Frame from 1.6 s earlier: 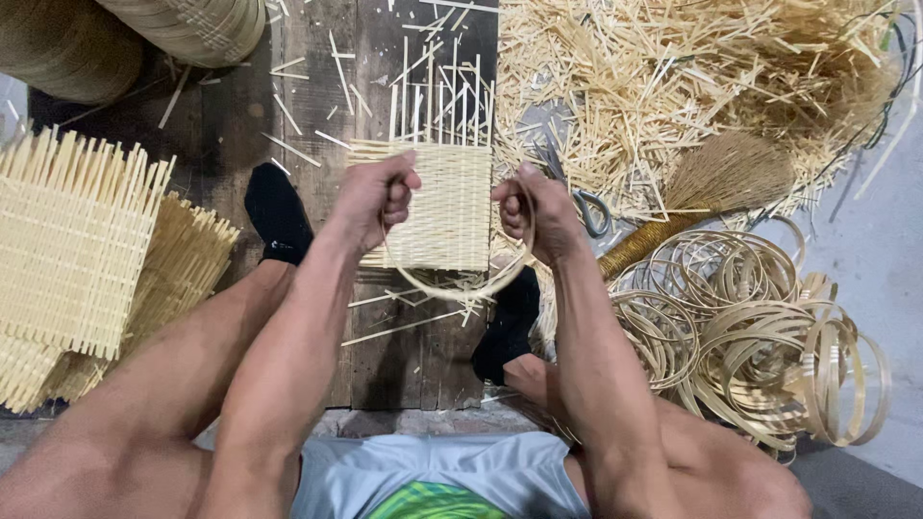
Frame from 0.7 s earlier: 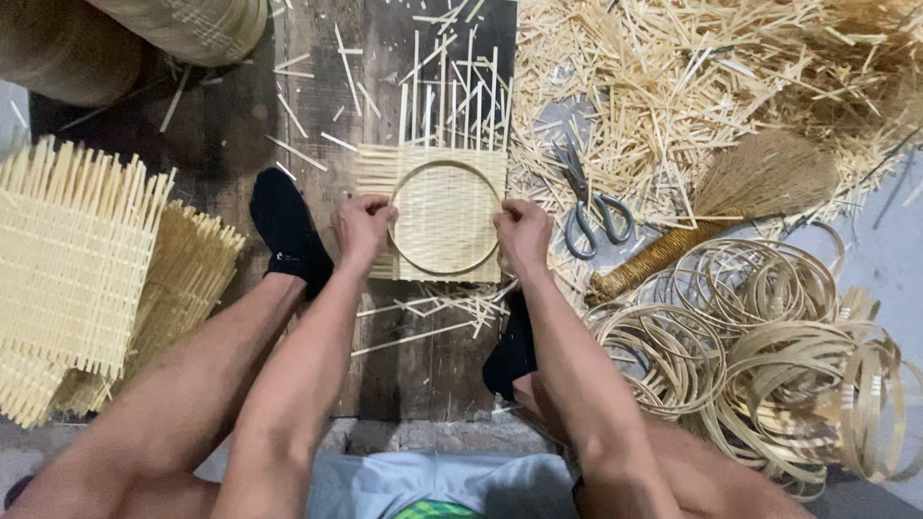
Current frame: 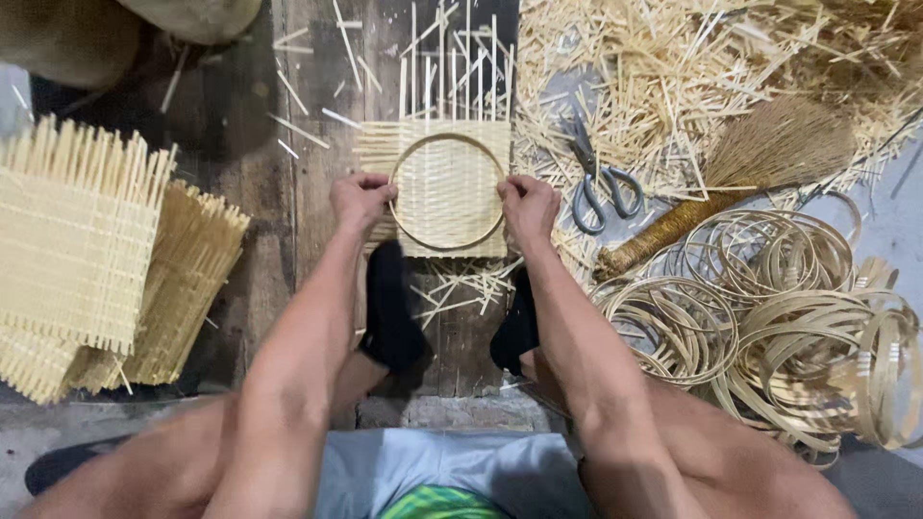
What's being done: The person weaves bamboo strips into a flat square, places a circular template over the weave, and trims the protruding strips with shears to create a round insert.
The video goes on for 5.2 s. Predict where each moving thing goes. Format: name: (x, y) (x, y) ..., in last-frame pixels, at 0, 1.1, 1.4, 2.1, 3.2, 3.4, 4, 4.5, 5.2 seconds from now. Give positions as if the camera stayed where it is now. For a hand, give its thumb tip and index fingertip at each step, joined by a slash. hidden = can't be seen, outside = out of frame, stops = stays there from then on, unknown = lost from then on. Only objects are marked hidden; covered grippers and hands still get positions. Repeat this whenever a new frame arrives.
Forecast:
bamboo hoop: (447, 192) (444, 203) (449, 198) (449, 201) (456, 221) (445, 221) (452, 207) stops
woven bamboo mat: (447, 190) (447, 190) (441, 184) (444, 182) (467, 223) (458, 215) (463, 193) (449, 193) (452, 194)
round wooden template: hidden hidden hidden hidden (457, 218) (445, 221) (452, 206) stops
metal shears: (597, 180) (597, 180) (597, 180) (597, 180) (597, 180) (592, 191) (579, 226) (533, 211) (553, 211)
left hand: (393, 187)/(386, 180) (396, 204)/(385, 196) (450, 150)/(452, 139) (446, 152)/(444, 147) (436, 286)/(453, 277) (434, 231)/(427, 208) (480, 231)/(475, 174) (477, 231)/(427, 183) (472, 245)/(461, 183)
right hand: (504, 184)/(511, 177) (487, 189)/(496, 185) (415, 252)/(420, 196) (452, 162)/(453, 143) (597, 229)/(599, 224) (591, 222)/(611, 205) (558, 251)/(580, 260) (530, 224)/(548, 206) (532, 230)/(544, 251)

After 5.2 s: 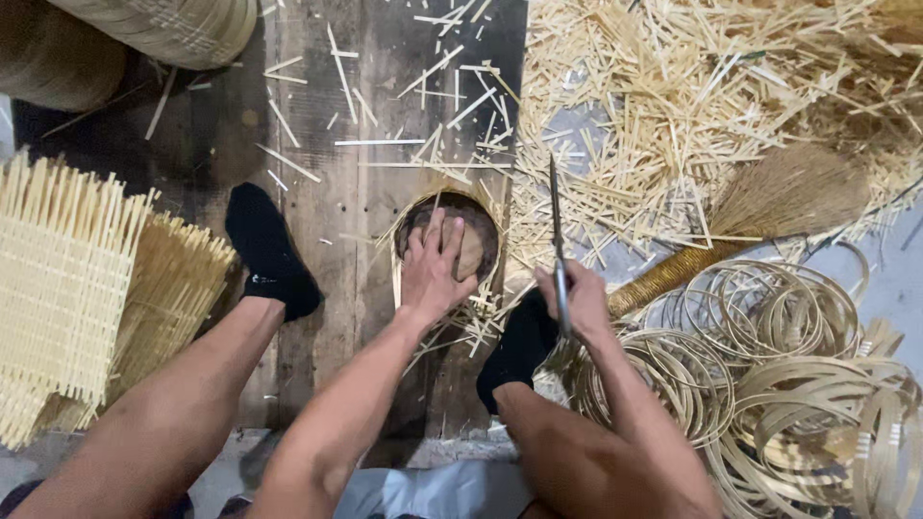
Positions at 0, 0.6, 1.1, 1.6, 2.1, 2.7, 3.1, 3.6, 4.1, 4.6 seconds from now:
bamboo hoop: (446, 242) (455, 244) (461, 245) (461, 248) (459, 247) (462, 250) (459, 256) (461, 258) (462, 260) (461, 267)
woven bamboo mat: (446, 245) (456, 247) (462, 246) (462, 250) (460, 249) (464, 253) (460, 258) (462, 260) (463, 262) (463, 267)
round wooden template: (446, 241) (457, 244) (461, 245) (462, 249) (460, 247) (464, 250) (459, 256) (461, 258) (463, 260) (461, 267)
metal shears: (558, 259) (546, 250) (568, 242) (540, 243) (555, 243) (545, 245) (542, 247) (536, 248) (550, 256) (571, 255)
left hand: (472, 283)/(460, 219) (486, 281)/(466, 219) (475, 294)/(482, 227) (500, 281)/(456, 229) (483, 285)/(462, 224) (493, 286)/(471, 224) (471, 301)/(485, 234) (493, 301)/(481, 234) (475, 310)/(487, 244) (452, 317)/(489, 262)
right hand: (536, 273)/(549, 293) (554, 267)/(577, 253) (563, 253)/(591, 245) (544, 257)/(572, 244) (557, 258)/(575, 250) (549, 256)/(575, 241) (551, 258)/(576, 243) (559, 256)/(568, 247) (574, 256)/(576, 251) (578, 248)/(584, 256)

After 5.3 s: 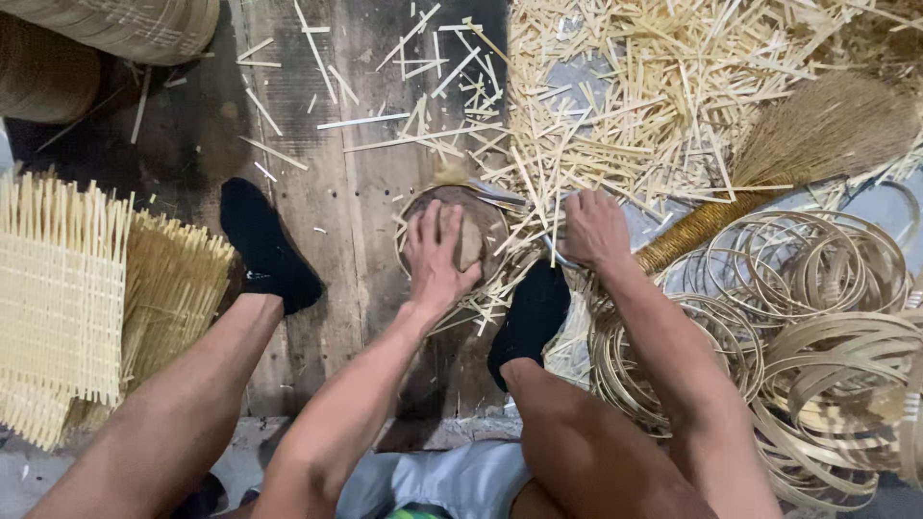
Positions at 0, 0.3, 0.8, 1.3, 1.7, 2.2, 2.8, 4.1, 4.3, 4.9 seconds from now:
bamboo hoop: (453, 238) (453, 241) (447, 242) (439, 245) (442, 248) (447, 237) (460, 237) (468, 248) (469, 246) (464, 231)
round wooden template: (453, 238) (453, 241) (449, 242) (441, 245) (442, 248) (449, 237) (460, 237) (471, 248) (470, 245) (465, 230)
metal shears: (537, 211) (551, 226) (548, 222) (521, 219) (524, 223) (585, 228) (669, 172) (615, 189) stops
left hand: (477, 271)/(458, 209) (464, 282)/(473, 218) (471, 285)/(469, 216) (470, 288)/(476, 226) (463, 296)/(485, 242) (489, 263)/(468, 204) (440, 204)/(413, 175) (425, 229)/(423, 219) (420, 228)/(411, 224) (432, 262)/(441, 259)
right hand: (560, 228)/(575, 207) (572, 233)/(580, 216) (560, 230)/(575, 211) (539, 234)/(556, 211) (535, 240)/(562, 214) (573, 247)/(591, 243) (653, 176)/(675, 191) (519, 243)/(518, 242) (517, 243)/(519, 242) (508, 252)/(508, 260)

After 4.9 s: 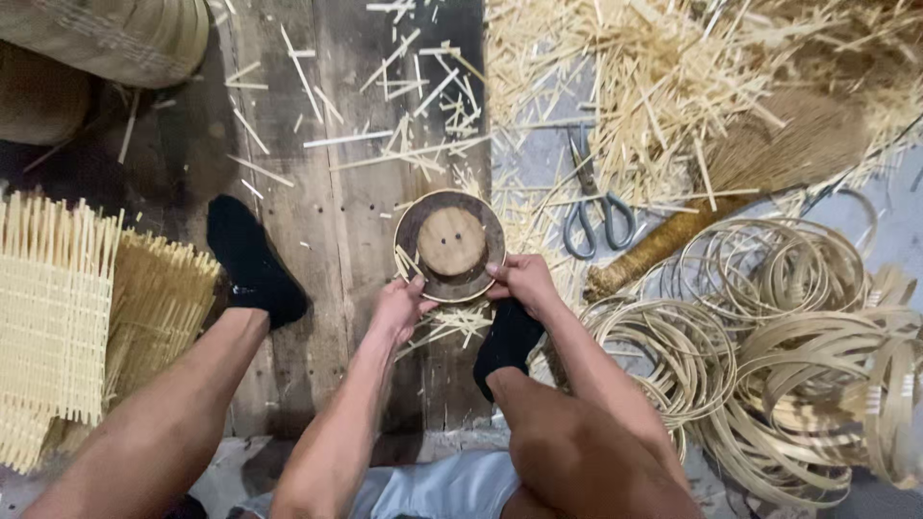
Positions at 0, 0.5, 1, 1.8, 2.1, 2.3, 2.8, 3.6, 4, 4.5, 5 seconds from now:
bamboo hoop: (448, 247) (462, 234) (397, 245) (391, 218) hidden hidden hidden hidden hidden hidden hidden
woven bamboo mat: hidden hidden (398, 245) (393, 219) hidden hidden hidden hidden hidden hidden hidden
round wooden template: (450, 245) (473, 237) (510, 244) (514, 267) (495, 259) (462, 252) (430, 229) hidden hidden hidden hidden
woven bamboo mat: (53, 314) (53, 314) (53, 314) (53, 314) (53, 314) (53, 314) (9, 295) (425, 227) (435, 233) stops
left hand: (418, 277)/(427, 273) (437, 244)/(432, 214) (332, 225)/(359, 228) (347, 235)/(344, 225) (399, 178)/(409, 183) (430, 223)/(439, 229) (148, 269)/(56, 234) (457, 312)/(458, 284) (372, 241)/(365, 235) (372, 245)/(362, 236) (413, 289)/(444, 247)
right hand: (492, 266)/(492, 274) (460, 251)/(500, 228) (546, 252)/(531, 231) (544, 269)/(527, 268) (529, 256)/(508, 258) (506, 233)/(483, 229) (474, 241)/(473, 243) (495, 235)/(491, 228) (487, 244)/(486, 224) (485, 244)/(488, 230) (486, 241)/(491, 234)

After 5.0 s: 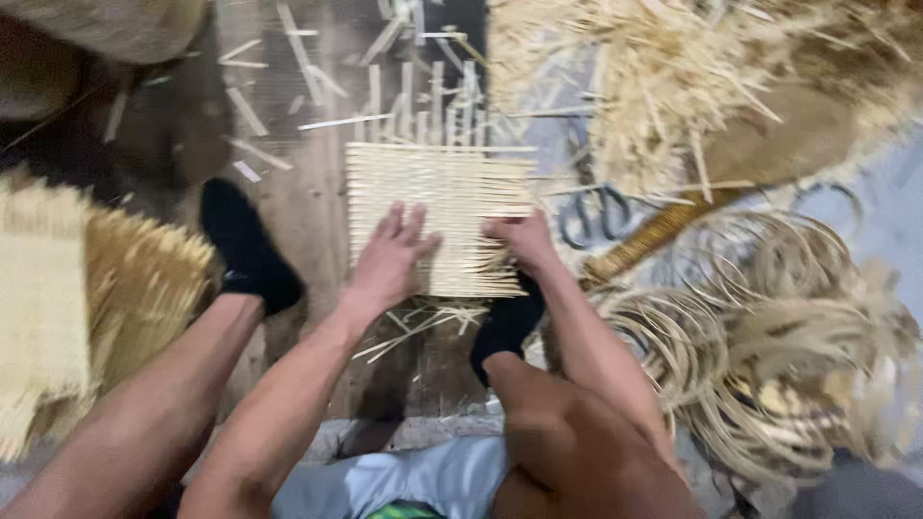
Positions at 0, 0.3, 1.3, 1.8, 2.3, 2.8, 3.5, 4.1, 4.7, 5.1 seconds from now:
bamboo hoop: hidden hidden (570, 297) (513, 329) (486, 273) (442, 261) (425, 219) (423, 220) (425, 226) (425, 227)
left hand: (410, 277)/(443, 235) (427, 280)/(451, 235) (556, 236)/(556, 237) (481, 174)/(484, 249) (425, 180)/(435, 212) (358, 176)/(352, 212) (368, 213)/(362, 206) (369, 219)/(360, 211) stops
right hand: (484, 229)/(489, 222) (572, 217)/(584, 207) (599, 235)/(612, 224) (498, 253)/(491, 231) (567, 194)/(546, 213) (535, 175)/(564, 218) (479, 207)/(484, 197) (477, 208)/(482, 198) (478, 214)/(483, 203) (479, 217)/(483, 209)

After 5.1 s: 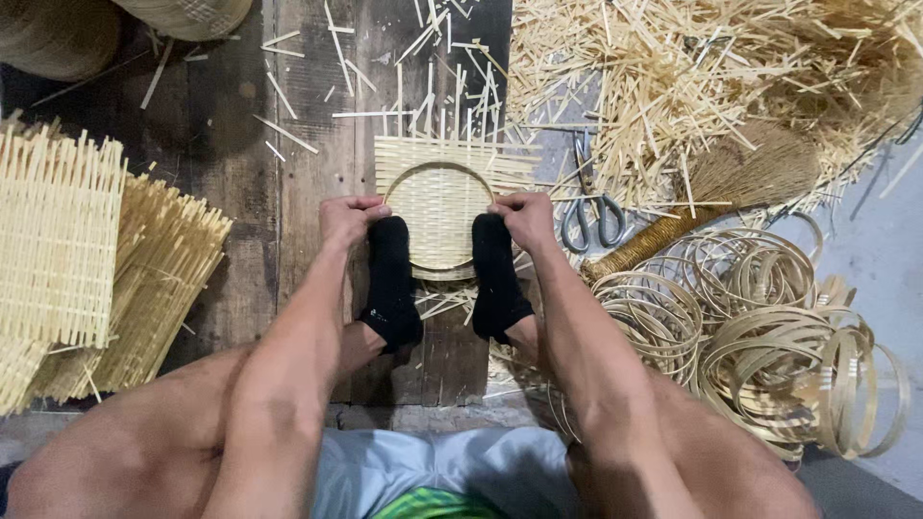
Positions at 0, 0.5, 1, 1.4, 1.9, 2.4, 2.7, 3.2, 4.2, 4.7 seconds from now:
metal shears: (588, 200) (588, 200) (588, 200) (588, 200) (588, 200) (591, 204) (579, 209) (560, 247) (527, 220) (520, 205)
woven bamboo mat: (440, 209) (453, 215) (449, 205) (441, 213) (441, 207) (446, 204) (451, 208) (451, 189) (450, 207) (458, 208)
bamboo hoop: (440, 216) (449, 214) (449, 208) (441, 213) (441, 207) (445, 207) (450, 210) (449, 196) (458, 200) (465, 209)
left hand: (387, 212)/(377, 202) (451, 169)/(453, 154) (442, 161)/(446, 155) (436, 159)/(431, 166) (443, 175)/(438, 150) (432, 268)/(455, 254) (438, 255)/(476, 199) (479, 233)/(479, 169) (484, 200)/(431, 175) (494, 221)/(454, 169)
right hand: (494, 207)/(497, 200) (415, 265)/(422, 221) (443, 192)/(441, 170) (454, 159)/(452, 160) (585, 123)/(577, 122) (580, 232)/(588, 222) (572, 233)/(597, 212) (545, 263)/(559, 275) (529, 244)/(559, 233) (528, 221)/(550, 212)

